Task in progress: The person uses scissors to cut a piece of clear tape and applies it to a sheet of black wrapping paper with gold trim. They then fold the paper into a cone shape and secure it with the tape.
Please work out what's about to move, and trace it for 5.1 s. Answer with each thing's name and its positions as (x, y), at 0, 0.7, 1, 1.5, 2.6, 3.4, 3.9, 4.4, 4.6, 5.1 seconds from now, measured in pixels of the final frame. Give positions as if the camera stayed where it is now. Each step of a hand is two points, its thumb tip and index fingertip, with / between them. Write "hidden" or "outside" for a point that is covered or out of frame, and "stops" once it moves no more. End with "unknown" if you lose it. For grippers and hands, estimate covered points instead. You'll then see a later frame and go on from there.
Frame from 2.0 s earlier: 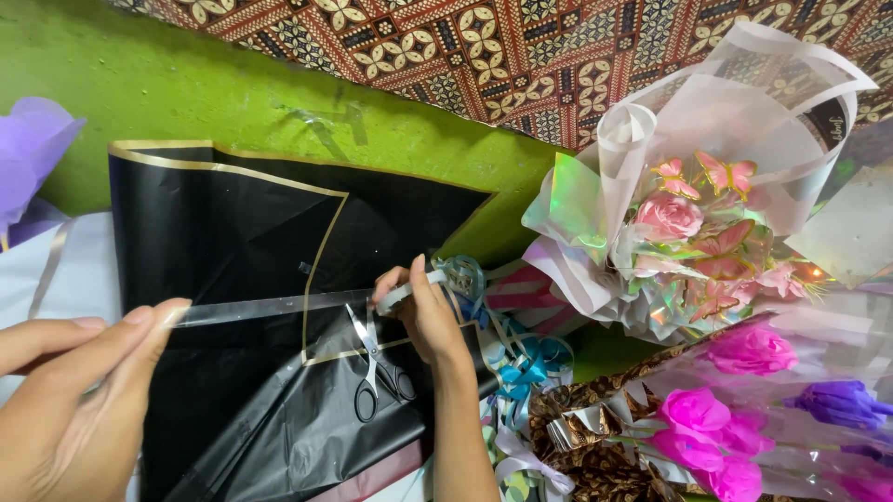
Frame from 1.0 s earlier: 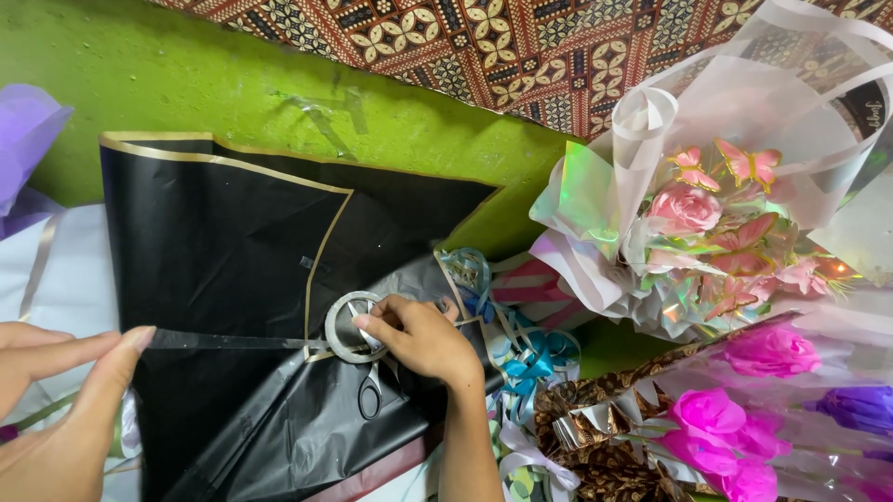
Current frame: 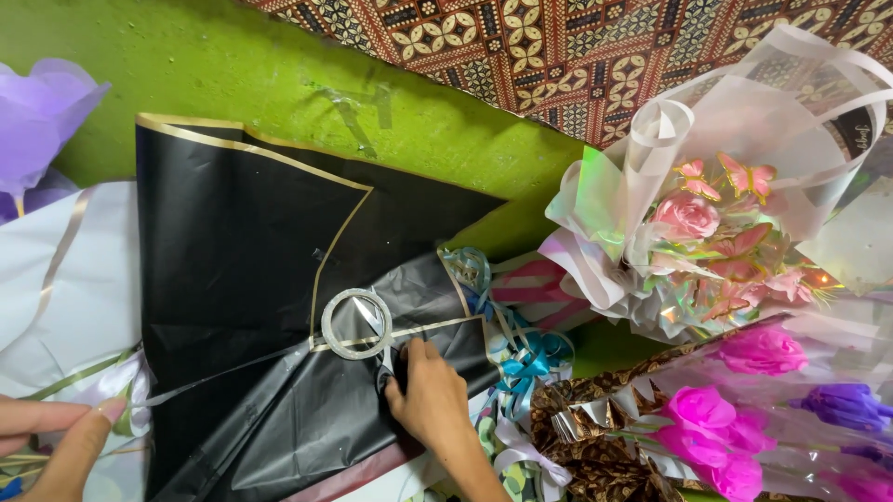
black-handled scissors: (385, 356) (407, 329) (415, 329) (450, 337) (362, 373) (384, 372) (409, 364) (430, 423) (427, 421) (402, 415)
strip of clear tape: (223, 372) (227, 372) (230, 374) (229, 372) (223, 374) (226, 396) (207, 381) (297, 350) (314, 368) (311, 403)
left hand: (119, 411)/(104, 406) (139, 390)/(103, 400) (141, 384)/(110, 397) (141, 385)/(110, 394) (153, 382)/(133, 403) (173, 397)/(149, 418) (158, 376)/(132, 399) (287, 333)/(249, 335) (311, 353)/(250, 320) (302, 390)/(244, 312)
right hand: (389, 383)/(410, 363) (424, 369)/(435, 347) (430, 359)/(436, 339) (453, 381)/(472, 377) (395, 408)/(414, 394) (414, 406)/(425, 382) (443, 396)/(451, 385) (405, 468)/(454, 423) (414, 478)/(453, 412) (430, 465)/(454, 401)

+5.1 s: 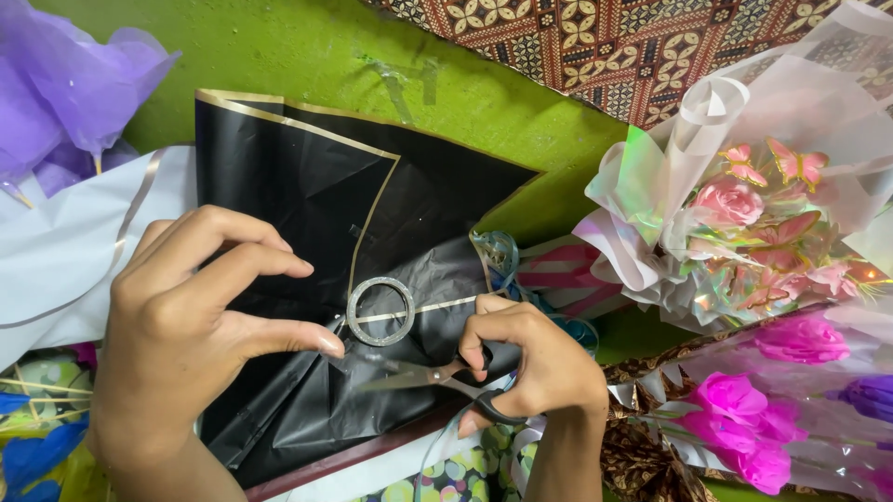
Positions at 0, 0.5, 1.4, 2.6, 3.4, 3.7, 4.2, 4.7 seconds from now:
black-handled scissors: (438, 376) (418, 369) (435, 343) (378, 314) (460, 364) (443, 360) (427, 361) (430, 347)
strip of clear tape: (352, 361) (339, 361) (303, 399) hidden (262, 400) (281, 389) (310, 402) (316, 398)
left hand: (344, 348)/(294, 272) (343, 354)/(300, 276) (285, 373)/(372, 303) (234, 426)/(385, 373) (239, 373)/(386, 297) (253, 375)/(394, 303) (291, 386)/(413, 319) (291, 377)/(414, 323)
right hand: (458, 430)/(483, 372) (442, 423)/(466, 366) (448, 391)/(486, 353) (348, 354)/(372, 351) (437, 406)/(483, 373) (431, 410)/(476, 377) (418, 405)/(462, 374) (434, 374)/(474, 365)

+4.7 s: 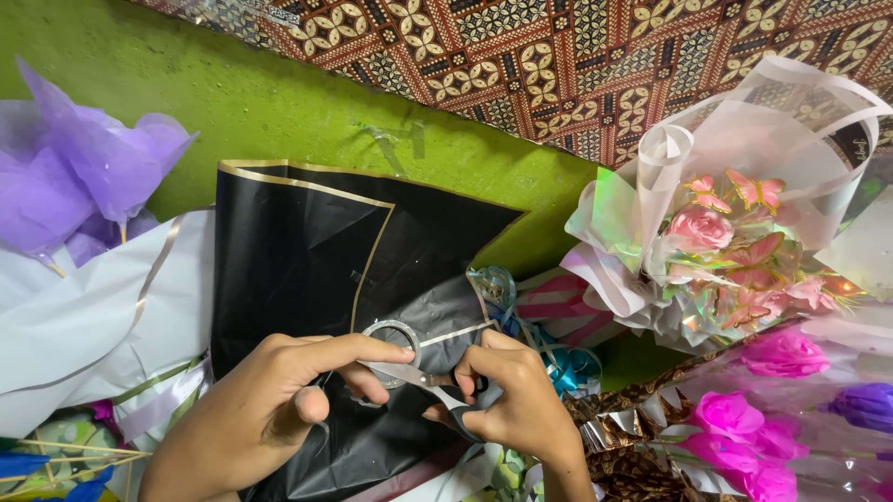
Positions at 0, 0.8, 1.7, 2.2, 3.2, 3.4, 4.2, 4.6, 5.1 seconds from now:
black-handled scissors: (431, 382) (438, 382) (413, 381) (448, 378) (459, 346) (456, 364) (429, 368) (446, 365) (438, 359)
strip of clear tape: (322, 434) (266, 411) (263, 415) (255, 403) (239, 409) (224, 406) (230, 405) (229, 384) (252, 394)
left hand: (299, 412)/(412, 359) (268, 382)/(383, 304) (263, 387)/(388, 306) (244, 381)/(363, 265) (222, 381)/(371, 262) (210, 381)/(361, 262) (209, 374)/(369, 264) (213, 356)/(368, 252) (244, 362)/(395, 262)
right hand: (436, 410)/(474, 397) (435, 435)/(478, 385) (415, 428)/(454, 387) (437, 423)/(482, 389) (446, 401)/(488, 357) (449, 417)/(489, 370) (430, 414)/(472, 380) (442, 409)/(488, 377) (436, 400)/(480, 367)

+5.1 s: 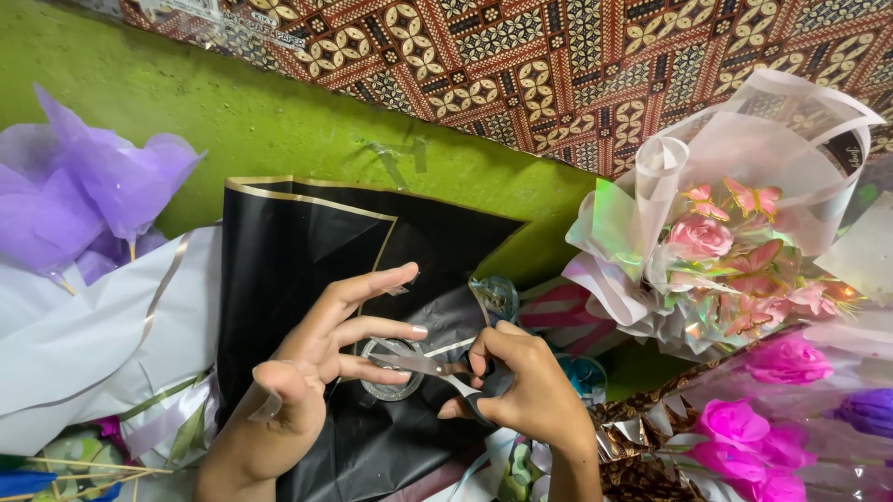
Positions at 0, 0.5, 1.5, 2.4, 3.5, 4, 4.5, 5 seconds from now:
black-handled scissors: (444, 371) (450, 362) (449, 397) (447, 412) (450, 372) (447, 351) (446, 333) (455, 364)
strip of clear tape: (265, 409) hidden hidden hidden (287, 392) (301, 396) (300, 401) (296, 390)
left hand: (260, 378)/(401, 276) (193, 387)/(363, 273) (197, 377)/(372, 275) (189, 374)/(385, 293) (291, 364)/(433, 339) (305, 374)/(430, 342) (299, 387)/(442, 347) (298, 372)/(418, 329)
right hand: (443, 412)/(486, 378) (446, 413)/(488, 371) (456, 459)/(490, 406) (454, 462)/(471, 412) (445, 419)/(489, 382) (494, 374)/(497, 356) (467, 363)/(505, 333) (457, 395)/(507, 359)

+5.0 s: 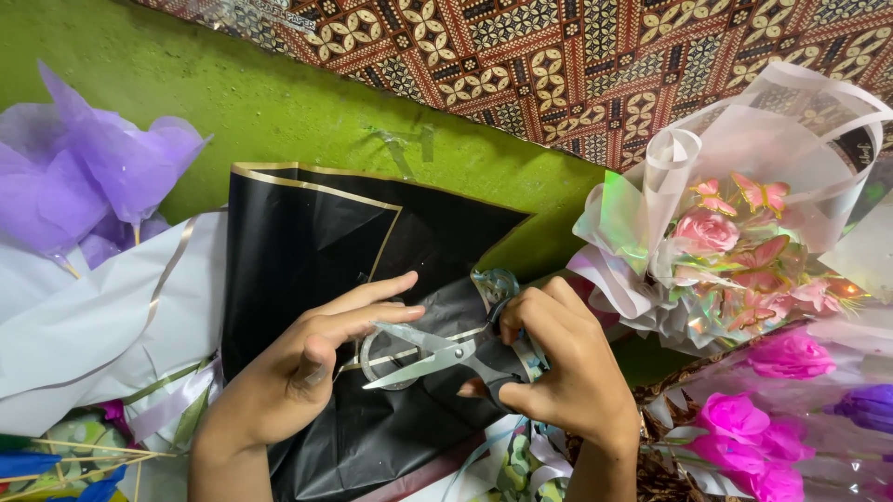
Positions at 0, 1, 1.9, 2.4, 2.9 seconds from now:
black-handled scissors: (462, 353) (448, 340) (457, 351) (445, 349) (436, 340)
strip of clear tape: (306, 375) (278, 403) (284, 402) (306, 421) (266, 391)
left hand: (311, 356)/(425, 317) (284, 388)/(428, 346) (275, 382)/(419, 307) (297, 401)/(434, 315) (276, 370)/(422, 348)
right hand: (463, 383)/(514, 349) (476, 371)/(491, 312) (454, 385)/(498, 323) (454, 384)/(481, 317) (494, 341)/(472, 313)

